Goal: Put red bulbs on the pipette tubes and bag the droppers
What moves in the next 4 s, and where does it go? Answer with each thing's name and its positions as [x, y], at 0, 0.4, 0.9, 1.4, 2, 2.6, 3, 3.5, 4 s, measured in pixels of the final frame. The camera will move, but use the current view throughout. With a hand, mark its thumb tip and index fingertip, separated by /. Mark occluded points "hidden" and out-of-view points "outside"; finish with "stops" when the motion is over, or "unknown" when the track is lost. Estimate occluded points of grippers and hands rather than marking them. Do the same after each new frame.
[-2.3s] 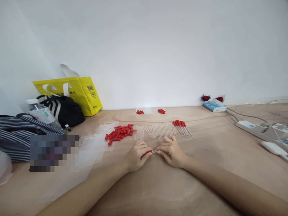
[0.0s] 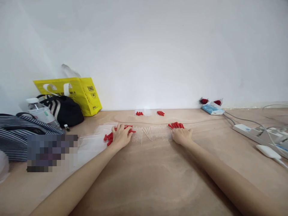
red rubber bulb: [133, 131] [132, 129] [144, 152] [144, 152] [143, 148] [144, 152] [144, 153] [145, 153] [172, 127]
clear pipette tube: hidden hidden [159, 150] [154, 155] [154, 150] [153, 152] [153, 153] [154, 152] [177, 133]
left hand: [132, 132]/[132, 131] [133, 130]/[133, 131] [144, 153]/[145, 154] [146, 152]/[148, 153] [145, 149]/[146, 150] [146, 152]/[146, 154] [147, 153]/[148, 155] [147, 153]/[147, 151] [142, 151]/[143, 148]
right hand: [177, 135]/[176, 137] [174, 129]/[177, 134] [169, 147]/[170, 149] [158, 155]/[157, 154] [159, 151]/[158, 153] [161, 153]/[156, 155] [158, 153]/[155, 156] [160, 152]/[157, 152] [176, 130]/[178, 131]

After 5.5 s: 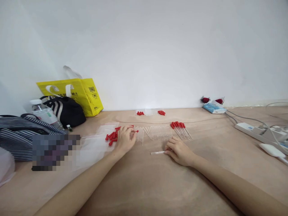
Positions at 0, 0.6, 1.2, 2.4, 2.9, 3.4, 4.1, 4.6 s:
red rubber bulb: [135, 131] [146, 152] [144, 147] [148, 152] [151, 152] [151, 154] [171, 125] hidden
clear pipette tube: [159, 152] [157, 152] [154, 149] [157, 151] [158, 152] [158, 154] [174, 130] hidden
left hand: [136, 134]/[136, 135] [147, 152]/[148, 152] [146, 148]/[147, 149] [151, 152]/[151, 154] [150, 153]/[153, 153] [151, 155]/[154, 156] [142, 146]/[143, 143] [130, 136]/[129, 135]
right hand: [166, 151]/[167, 153] [161, 152]/[161, 153] [160, 152]/[158, 154] [161, 151]/[159, 155] [161, 152]/[160, 154] [160, 154]/[160, 158] [173, 129]/[172, 130] [172, 131]/[174, 135]

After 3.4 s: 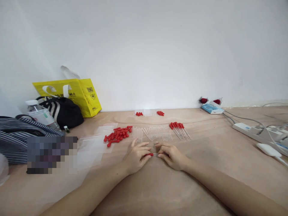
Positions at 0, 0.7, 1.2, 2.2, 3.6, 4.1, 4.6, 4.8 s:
red rubber bulb: [150, 155] [170, 126] hidden hidden hidden hidden hidden hidden
clear pipette tube: [157, 155] [173, 131] hidden hidden hidden hidden hidden hidden
red rubber bulb: hidden hidden hidden hidden [145, 151] [146, 154] [146, 156] [146, 157]
clear pipette tube: hidden hidden hidden [163, 138] [155, 150] [155, 154] stops
left hand: [150, 156]/[153, 157] [141, 147]/[142, 144] [128, 137]/[128, 136] [130, 131]/[130, 130] [148, 152]/[149, 153] [149, 155]/[151, 157] [149, 157]/[153, 151] [149, 158]/[154, 150]
right hand: [159, 155]/[159, 159] [172, 130]/[171, 131] [171, 132]/[173, 136] [167, 141]/[168, 143] [161, 151]/[160, 153] [160, 155]/[160, 157] stops

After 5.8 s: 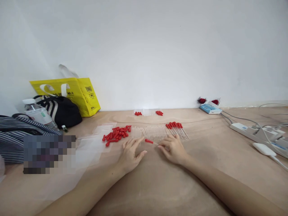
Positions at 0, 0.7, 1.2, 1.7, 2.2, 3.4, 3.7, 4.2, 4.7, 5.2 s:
red rubber bulb: [149, 141] [168, 126] hidden hidden hidden hidden hidden hidden hidden hidden
clear pipette tube: [157, 144] [174, 133] hidden hidden hidden hidden hidden hidden hidden hidden
red rubber bulb: hidden hidden hidden hidden [145, 148] [144, 148] [143, 150] [145, 153] [145, 154] [158, 128]
clear pipette tube: hidden hidden hidden [161, 133] [158, 145] [153, 149] [152, 151] [153, 152] [153, 154] [165, 134]
left hand: [144, 151]/[145, 140] [143, 153]/[144, 150] [125, 136]/[123, 136] [117, 131]/[118, 130] [143, 151]/[145, 150] [146, 149]/[148, 148] [146, 150]/[147, 152] [148, 154]/[148, 156] [148, 155]/[148, 157] [142, 150]/[143, 140]
right hand: [161, 145]/[160, 147] [173, 128]/[175, 130] [168, 131]/[169, 134] [163, 137]/[165, 139] [163, 147]/[159, 147] [157, 152]/[155, 154] [156, 153]/[153, 155] [156, 152]/[153, 154] [155, 153]/[154, 156] [167, 136]/[165, 137]

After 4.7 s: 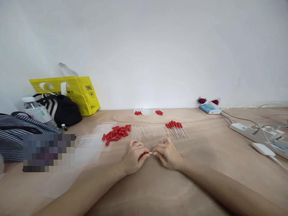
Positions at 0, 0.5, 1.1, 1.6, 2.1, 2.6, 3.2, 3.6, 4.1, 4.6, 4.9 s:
red rubber bulb: [145, 154] [158, 128] [167, 125] hidden hidden hidden hidden hidden hidden hidden hidden
clear pipette tube: [153, 153] [164, 134] [171, 131] hidden hidden hidden hidden hidden hidden hidden hidden
clear pipette tube: hidden hidden hidden hidden [162, 141] [158, 147] [158, 147] [153, 147] [152, 148] [153, 153] [152, 154]
left hand: [148, 154]/[148, 157] [142, 150]/[143, 139] [142, 151]/[143, 147] [126, 137]/[126, 136] [106, 143]/[106, 141] [140, 153]/[146, 151] [143, 149]/[144, 149] [144, 149]/[147, 148] [144, 147]/[147, 150] [147, 153]/[148, 157] [148, 154]/[148, 158]
right hand: [155, 153]/[154, 156] [167, 136]/[165, 137] [169, 128]/[171, 131] [170, 132]/[170, 135] [167, 142]/[166, 143] [164, 149]/[160, 149] [162, 147]/[162, 150] [157, 148]/[157, 151] [156, 150]/[157, 153] [158, 153]/[158, 156] [157, 153]/[156, 157]

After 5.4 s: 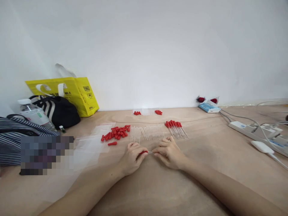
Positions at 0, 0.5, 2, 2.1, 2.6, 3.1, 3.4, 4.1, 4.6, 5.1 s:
red rubber bulb: [144, 152] [163, 125] stops
clear pipette tube: [152, 152] [168, 130] hidden hidden hidden hidden hidden hidden hidden hidden
red rubber bulb: [112, 144] [112, 144] [140, 152] [141, 155] [141, 152] [144, 148] [142, 150] [143, 156] [143, 155] [144, 146]
clear pipette tube: hidden hidden [162, 128] [161, 131] [159, 146] [153, 149] [151, 152] [151, 155] [151, 155] [153, 149]
left hand: [147, 153]/[149, 156] [137, 147]/[137, 143] [142, 153]/[145, 154] [143, 155]/[147, 157] [142, 152]/[144, 154] [144, 150]/[147, 149] [145, 151]/[146, 153] [147, 156]/[147, 159] [147, 156]/[148, 159] [142, 151]/[145, 141]
right hand: [155, 155]/[153, 156] [166, 128]/[167, 128] [163, 129]/[164, 132] [163, 133]/[163, 135] [164, 148]/[163, 150] [158, 152]/[156, 154] [157, 155]/[155, 158] [157, 155]/[154, 158] [155, 154]/[153, 158] [159, 149]/[156, 150]

